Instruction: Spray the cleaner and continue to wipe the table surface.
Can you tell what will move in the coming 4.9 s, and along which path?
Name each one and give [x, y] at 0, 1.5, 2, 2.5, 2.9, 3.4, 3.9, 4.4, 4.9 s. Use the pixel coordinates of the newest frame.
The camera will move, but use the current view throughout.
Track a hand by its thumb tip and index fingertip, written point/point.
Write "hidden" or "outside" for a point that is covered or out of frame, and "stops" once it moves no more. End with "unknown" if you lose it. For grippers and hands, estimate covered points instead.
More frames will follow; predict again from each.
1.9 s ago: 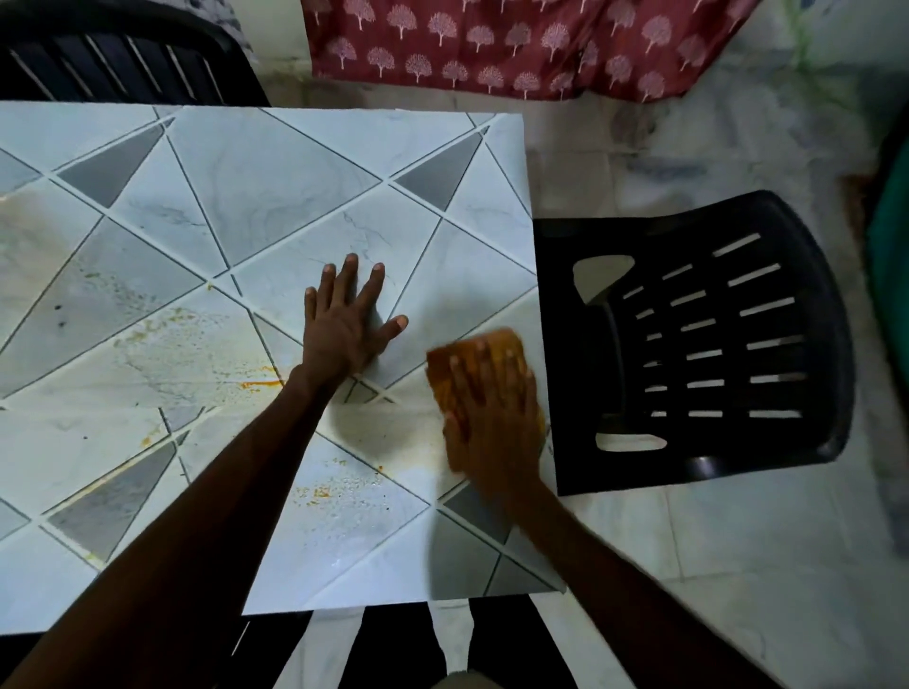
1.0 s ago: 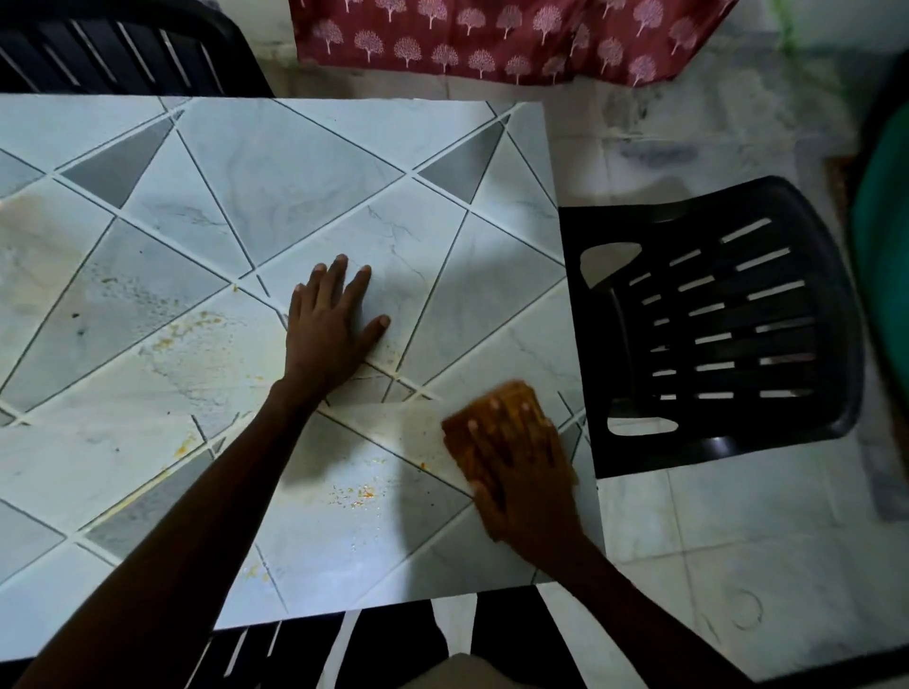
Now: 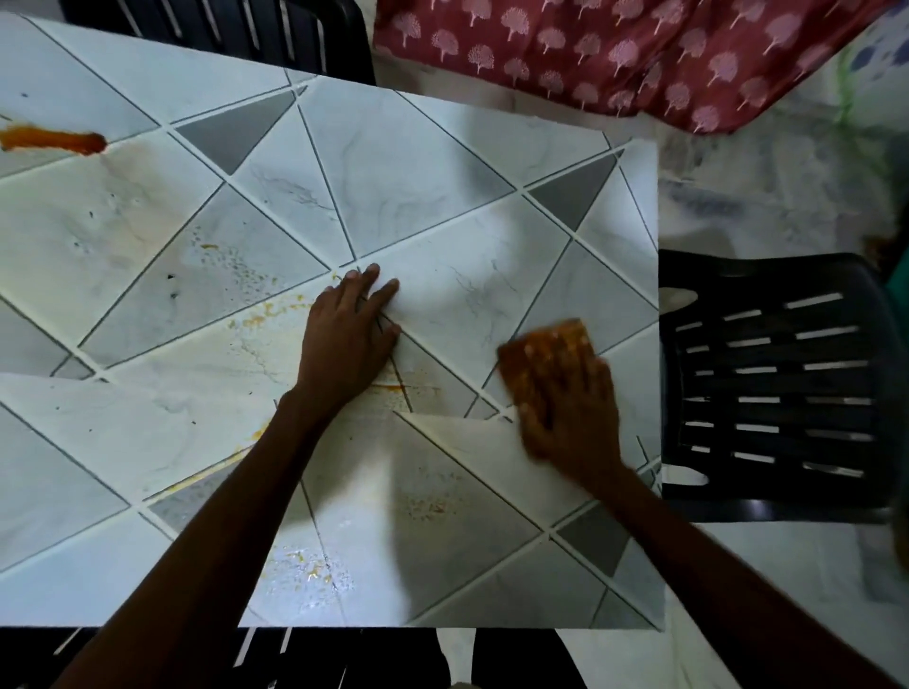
folded orange cloth: [551, 376] [356, 236] [348, 271] [294, 337] [191, 318] [218, 325] [264, 369] [341, 384] [271, 355]
left hand: [393, 324]/[388, 285] [189, 357]/[149, 326] [161, 366]/[115, 340] [114, 376]/[86, 354] [78, 391]/[88, 353] [99, 386]/[100, 362] [87, 395]/[88, 353] [94, 401]/[92, 357] [176, 391]/[161, 361]
right hand: [524, 400]/[538, 342] [320, 257]/[341, 207] [337, 306]/[317, 246] [317, 381]/[270, 341] [183, 362]/[156, 307] [196, 371]/[180, 309] [254, 414]/[222, 370] [349, 429]/[320, 385] [259, 395]/[228, 346]

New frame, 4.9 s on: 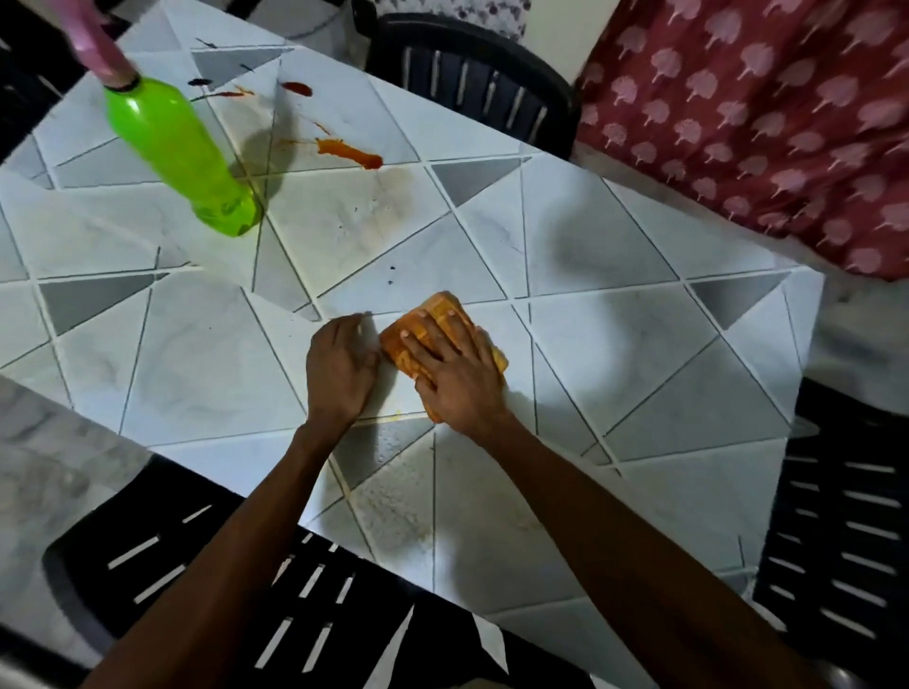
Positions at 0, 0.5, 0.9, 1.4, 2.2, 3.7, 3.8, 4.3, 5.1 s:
folded orange cloth: [440, 348] [718, 525] [728, 439] [735, 555] outside [609, 531] [560, 596] [616, 553] [488, 592]
left hand: [373, 352]/[363, 327] [554, 452]/[543, 400] [642, 526]/[620, 450] [638, 525]/[612, 444] [601, 529]/[592, 458] [522, 516]/[541, 470] [525, 515]/[533, 469] [517, 520]/[516, 478] [467, 463]/[480, 437]
right hand: [421, 376]/[412, 331] [690, 524]/[710, 485] [692, 450]/[713, 414] [693, 560]/[729, 518] outside/[702, 648] [577, 560]/[573, 506] [540, 634]/[520, 581] [587, 580]/[583, 524] [477, 619]/[440, 587]

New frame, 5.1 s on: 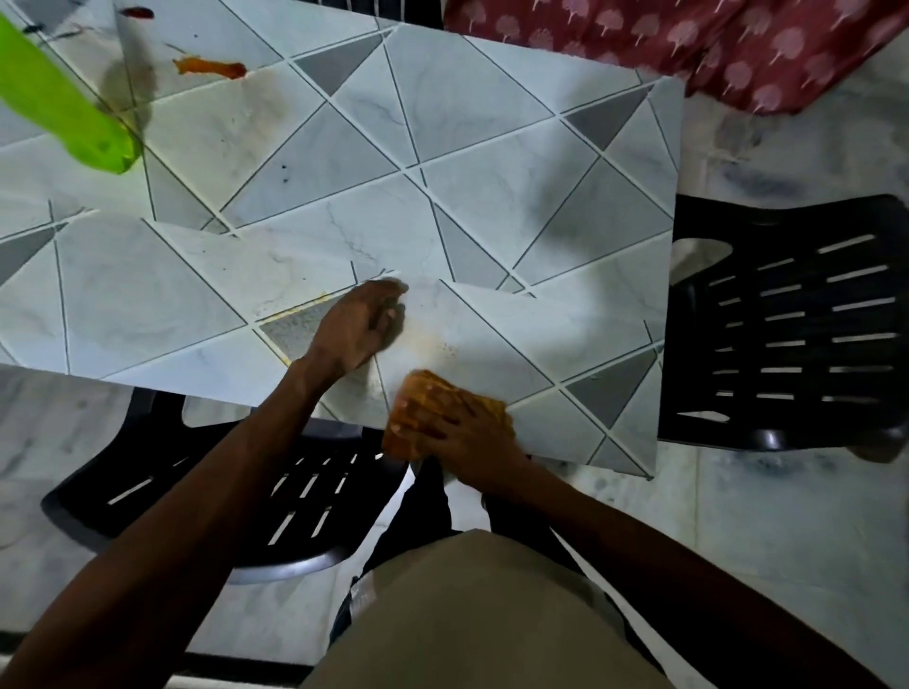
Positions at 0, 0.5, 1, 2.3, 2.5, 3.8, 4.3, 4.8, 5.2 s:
folded orange cloth: [443, 419] [517, 327] [507, 340] [552, 373] [465, 331] [359, 330] [430, 341] [352, 384] [339, 267]
left hand: [392, 310]/[402, 291] [364, 308]/[359, 280] [344, 311]/[340, 278] [337, 354]/[328, 328] [332, 370]/[326, 343] [238, 358]/[237, 318] [238, 355]/[234, 315] [237, 356]/[231, 315] [235, 353]/[226, 311]
right hand: [440, 444]/[399, 422] [488, 336]/[496, 300] [489, 361]/[484, 319] [527, 390]/[539, 348] [433, 349]/[451, 303] [324, 334]/[349, 298] [400, 344]/[424, 308] [325, 405]/[337, 359] [306, 284]/[324, 238]

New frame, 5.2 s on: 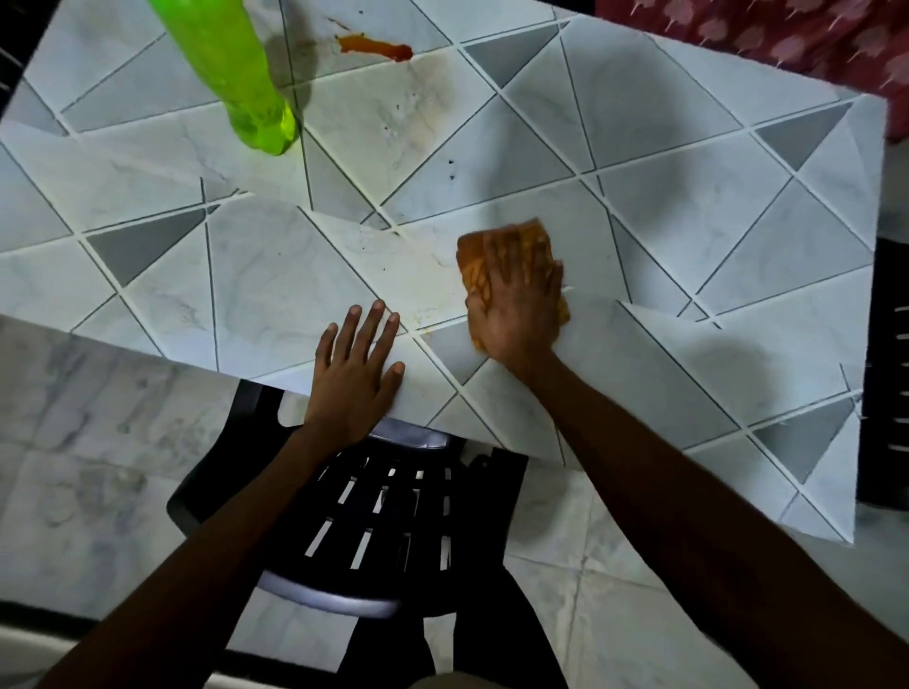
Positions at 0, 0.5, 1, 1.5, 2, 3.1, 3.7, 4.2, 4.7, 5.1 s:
folded orange cloth: [511, 278] [472, 356] [477, 372] [463, 217] [460, 403] [455, 307] [446, 219] [464, 190] [490, 260] [457, 374]
left hand: [394, 364]/[387, 317] [398, 366]/[391, 319] [388, 348]/[383, 311] [385, 350]/[383, 306] [367, 334]/[376, 301] [358, 298]/[347, 258] [366, 269]/[344, 236] [366, 270]/[343, 237] [351, 277]/[353, 267] [272, 320]/[287, 312]
right hand: [475, 294]/[496, 244] [435, 379]/[455, 325] [437, 380]/[468, 328] [422, 221]/[456, 183] [427, 422]/[444, 368] [433, 340]/[430, 289] [419, 248]/[417, 194] [433, 213]/[441, 162] [451, 279]/[472, 233] [435, 388]/[450, 349]

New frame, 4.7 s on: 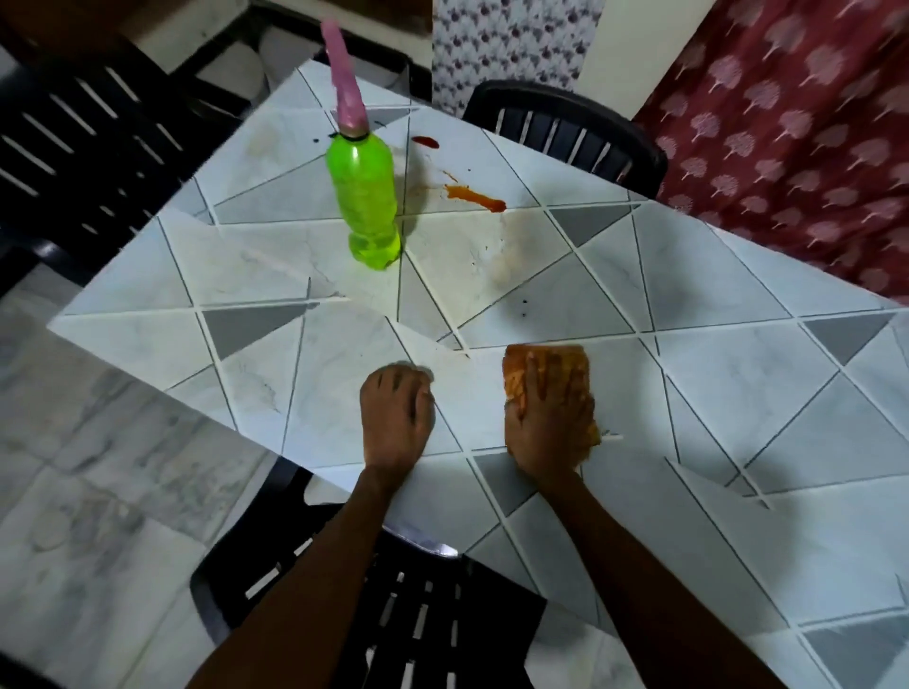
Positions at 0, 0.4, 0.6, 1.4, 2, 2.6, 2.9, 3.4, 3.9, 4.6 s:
folded orange cloth: [548, 395] [506, 501] [526, 512] [404, 478] [310, 407] [341, 295] [369, 289] [469, 429] [558, 486] [557, 509]
green spray bottle with pink nozzle: [364, 183] [364, 183] [364, 183] [364, 183] [364, 183] [369, 183] [383, 199] [406, 271] [412, 328] [413, 317]
left hand: [423, 391]/[427, 382] [345, 417]/[359, 412] [321, 439]/[332, 414] [278, 420]/[303, 381] [237, 321]/[259, 319] [333, 173]/[316, 79] [380, 138]/[371, 73] [412, 241]/[431, 177] [424, 317]/[452, 249] [409, 317]/[449, 213]
right hand: [510, 406]/[534, 367] [481, 513]/[500, 474] [484, 502]/[520, 475] [358, 462]/[407, 448] [321, 405]/[321, 388] [318, 292]/[358, 282] [348, 279]/[389, 277] [452, 427]/[490, 426] [558, 496]/[573, 487] [408, 326]/[460, 286]

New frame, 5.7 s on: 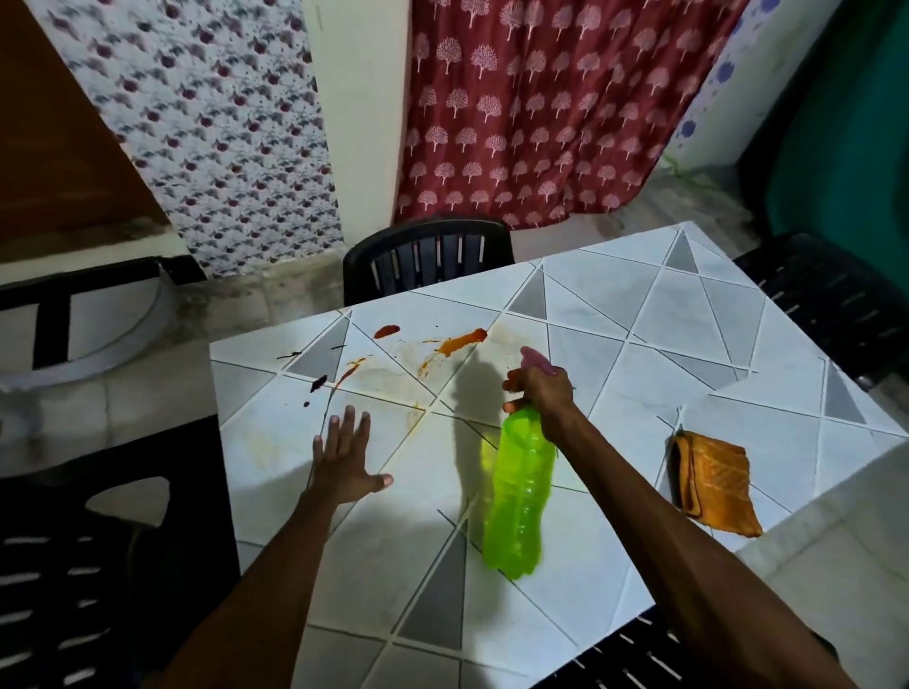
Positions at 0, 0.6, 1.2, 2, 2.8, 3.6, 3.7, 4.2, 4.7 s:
green spray bottle with pink nozzle: [521, 472] [460, 476] [403, 568] [623, 608] outside outside outside outside outside
left hand: [392, 477]/[361, 414] [380, 486]/[346, 433] [317, 548]/[255, 506] [473, 574]/[422, 510] outside/[334, 676] outside/[323, 688] outside/[356, 664] outside/[479, 591] outside/[454, 605]
right hand: [521, 375]/[518, 355] [434, 368]/[423, 363] [321, 469]/[318, 490] [632, 518]/[618, 475] [518, 658]/outside outside outside [733, 669]/[700, 642] outside

